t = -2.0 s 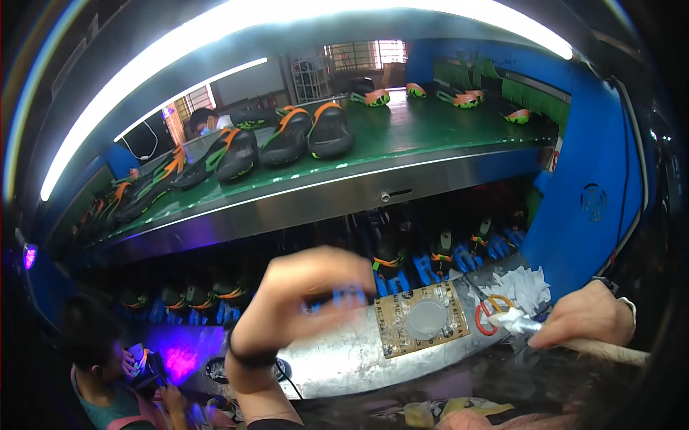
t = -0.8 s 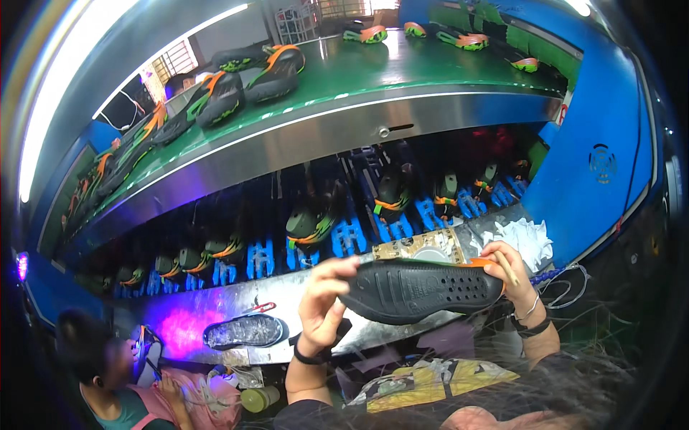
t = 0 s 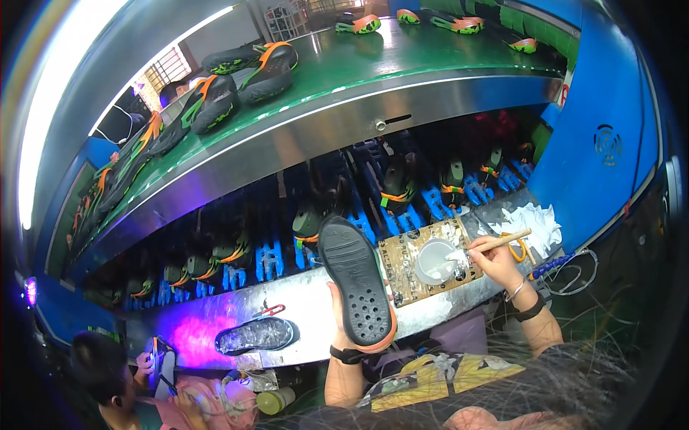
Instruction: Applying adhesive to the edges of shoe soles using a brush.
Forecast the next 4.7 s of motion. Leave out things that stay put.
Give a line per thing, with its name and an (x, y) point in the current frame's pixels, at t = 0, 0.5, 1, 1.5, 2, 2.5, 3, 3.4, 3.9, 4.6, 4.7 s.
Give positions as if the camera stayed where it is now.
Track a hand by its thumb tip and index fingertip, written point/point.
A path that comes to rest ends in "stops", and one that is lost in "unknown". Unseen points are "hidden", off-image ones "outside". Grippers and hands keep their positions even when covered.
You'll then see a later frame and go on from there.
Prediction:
wooden-handled adhesive brush: (490, 245) (488, 255) (484, 248) (493, 264) (490, 265) (495, 264) (491, 277) (496, 251) (580, 268) (574, 277) (571, 274)
black sole with orange and green trim: (357, 284) (373, 288) (363, 271) (391, 222) (394, 220) (419, 233) (429, 241) (440, 255) (483, 192) (505, 38) (505, 38)
black sole with orange and green trim: (269, 72) (269, 72) (269, 72) (269, 72) (269, 72) (269, 72) (269, 72) (269, 72) (269, 72) (287, 67) (280, 73)
left hand: (327, 283)/(370, 268) (353, 299)/(374, 285) (367, 302)/(363, 270) (405, 285)/(390, 230) (410, 284)/(394, 228) (420, 262)/(413, 225) (431, 272)/(425, 234) (441, 286)/(435, 239) (480, 152)/(490, 155) (299, 83)/(282, 93) (298, 89)/(281, 98)
right hand: (472, 251)/(470, 249) (472, 261)/(473, 259) (468, 254)/(470, 254) (470, 274)/(469, 271) (469, 281)/(469, 279) (473, 272)/(473, 268) (470, 277)/(474, 273) (477, 244)/(481, 240) (568, 257)/(573, 249) (556, 266)/(558, 260) (555, 265)/(557, 259)

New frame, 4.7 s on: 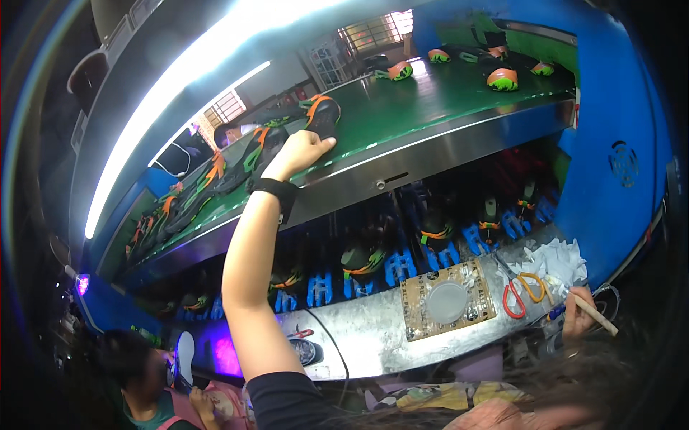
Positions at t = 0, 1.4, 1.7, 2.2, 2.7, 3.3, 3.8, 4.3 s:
wooden-handled adhesive brush: (587, 309) (489, 286) (491, 290) (482, 316) (483, 325) (487, 312) (476, 326) (483, 303)
black sole with orange and green trim: (320, 125) (396, 341) (400, 341) (386, 273) (389, 270) (413, 272) (425, 279) (435, 292)
left hand: (331, 144)/(318, 151) (369, 330)/(389, 313) (391, 367)/(402, 335) (393, 329)/(391, 287) (400, 327)/(395, 288) (411, 312)/(411, 266) (422, 317)/(422, 273) (431, 329)/(434, 282)
right hand: (571, 300)/(574, 293) (474, 293)/(476, 291) (473, 297)/(476, 296) (461, 320)/(461, 315) (458, 332)/(458, 327) (465, 318)/(464, 314) (458, 325)/(460, 321) (467, 292)/(468, 287)

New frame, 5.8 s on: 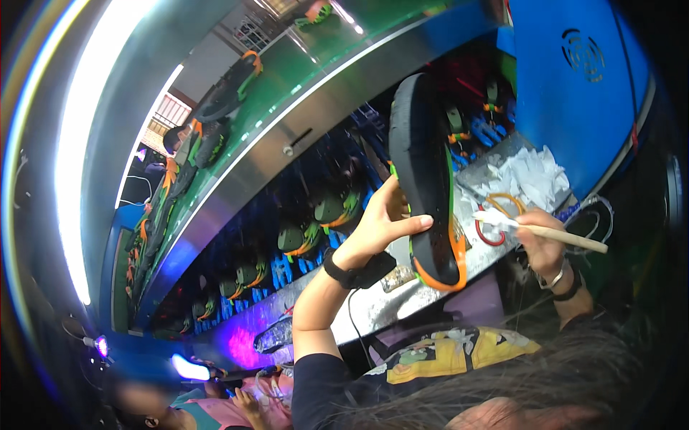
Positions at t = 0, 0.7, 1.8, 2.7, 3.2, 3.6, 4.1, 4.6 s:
wooden-handled adhesive brush: (540, 230) (559, 221) (409, 351) (604, 333) (610, 219) (558, 189) (540, 198) (484, 200)
black sole with orange and green trim: (427, 183) hidden hidden outside outside outside outside hidden
black sole with orange and green trim: (228, 88) (228, 88) (228, 88) (228, 88) (243, 69) (281, 44) (337, 67) (348, 257)
left hand: (428, 218)/(421, 163) (125, 321)/(159, 246) (160, 359)/(191, 368) (211, 398)/(244, 376) (213, 89)/(205, 88) (256, 74)/(241, 54) (351, 39)/(328, 41) (282, 229)/(320, 215)
right hand: (523, 230)/(523, 222) (546, 222)/(546, 213) outside unknown

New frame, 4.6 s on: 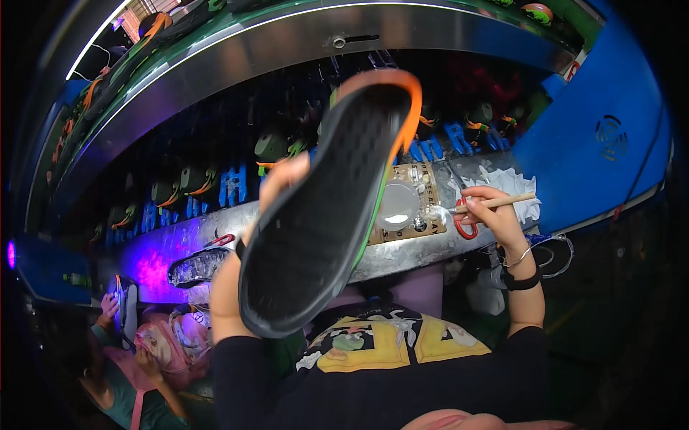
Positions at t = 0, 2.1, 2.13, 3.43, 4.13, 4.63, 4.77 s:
wooden-handled adhesive brush: (487, 204) (436, 205) (436, 207) (433, 210) (433, 276) (482, 238) (512, 226)
black sole with orange and green trim: (328, 204) (340, 281) (341, 281) (354, 272) (351, 262) (361, 233) (345, 197)
left hand: (296, 144)/(343, 147) (332, 230)/(360, 239) (333, 231)/(360, 240) (344, 234)/(353, 203) (348, 225)/(347, 184) (359, 190)/(350, 158) (331, 160)/(321, 119)
right hand: (471, 201)/(465, 196) (413, 207)/(411, 200) (412, 207)/(410, 201) (406, 207)/(406, 204) (397, 275)/(399, 274) (460, 245)/(457, 239) (502, 227)/(497, 220)

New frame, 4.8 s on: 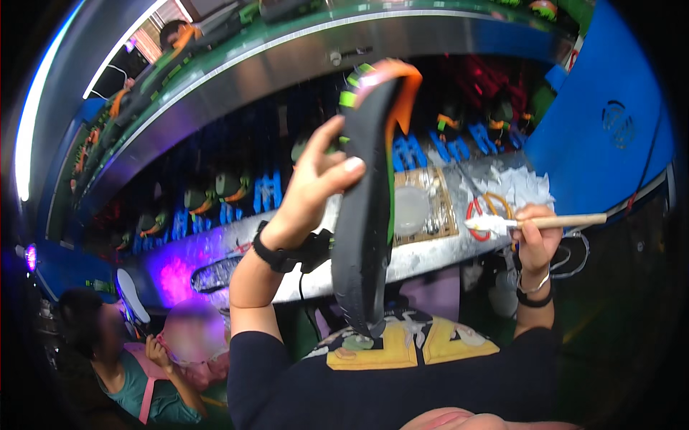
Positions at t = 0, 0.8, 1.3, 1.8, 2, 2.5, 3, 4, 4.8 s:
wooden-handled adhesive brush: (535, 223) (546, 230) (548, 214) (546, 214) (545, 218) (514, 208) (451, 193) (445, 218) (442, 234)
black sole with orange and green trim: (369, 196) outside outside outside stops
black sole with orange and green trim: hidden outside outside outside outside (234, 204) (306, 277) (278, 166) (311, 184)
left hand: (355, 158)/(344, 122) (395, 12)/(365, 8) outside outside outside (152, 221)/(159, 137) (281, 275)/(289, 237) (310, 251)/(302, 187) (324, 230)/(321, 170)
right hand: (525, 224)/(520, 217) (539, 227)/(533, 224) (538, 210)/(533, 208) (539, 211)/(533, 208) (540, 215)/(534, 214) (503, 208)/(498, 204) (433, 201)/(435, 201) (415, 224)/(411, 218) (413, 238)/(412, 238)

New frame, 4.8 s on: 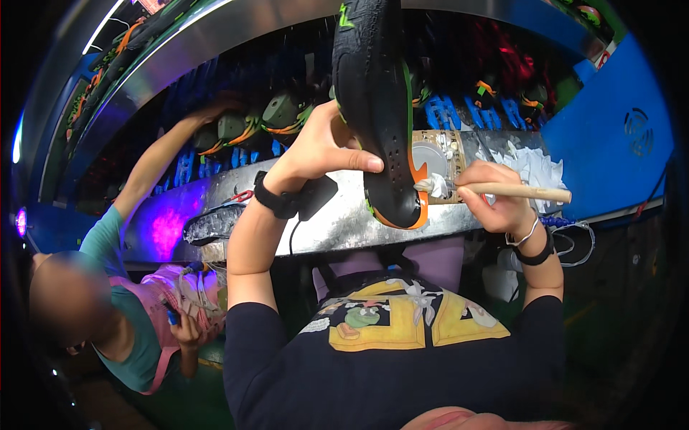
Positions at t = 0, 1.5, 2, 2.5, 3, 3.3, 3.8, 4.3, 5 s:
wooden-handled adhesive brush: (493, 189) (495, 165) (494, 172) (513, 212) (567, 228) (557, 224) (546, 200) (516, 187) (459, 163)
black sole with orange and green trim: (379, 113) (414, 142) (425, 150) (441, 126) outside outside outside hidden hidden
black sole with orange and green trim: outside outside outside outside outside outside outside outside (284, 179)
left hand: (383, 166)/(382, 103) (409, 188)/(417, 139) (420, 188)/(427, 144) (440, 165)/(440, 128) outside outside outside outside (260, 174)/(304, 134)
right hand: (463, 190)/(464, 189) (465, 152)/(469, 146) (470, 149)/(476, 136) (487, 213)/(486, 206) (558, 222)/(559, 210) (549, 218)/(548, 207) (538, 196)/(536, 188) (498, 185)/(496, 174) (438, 167)/(439, 165)

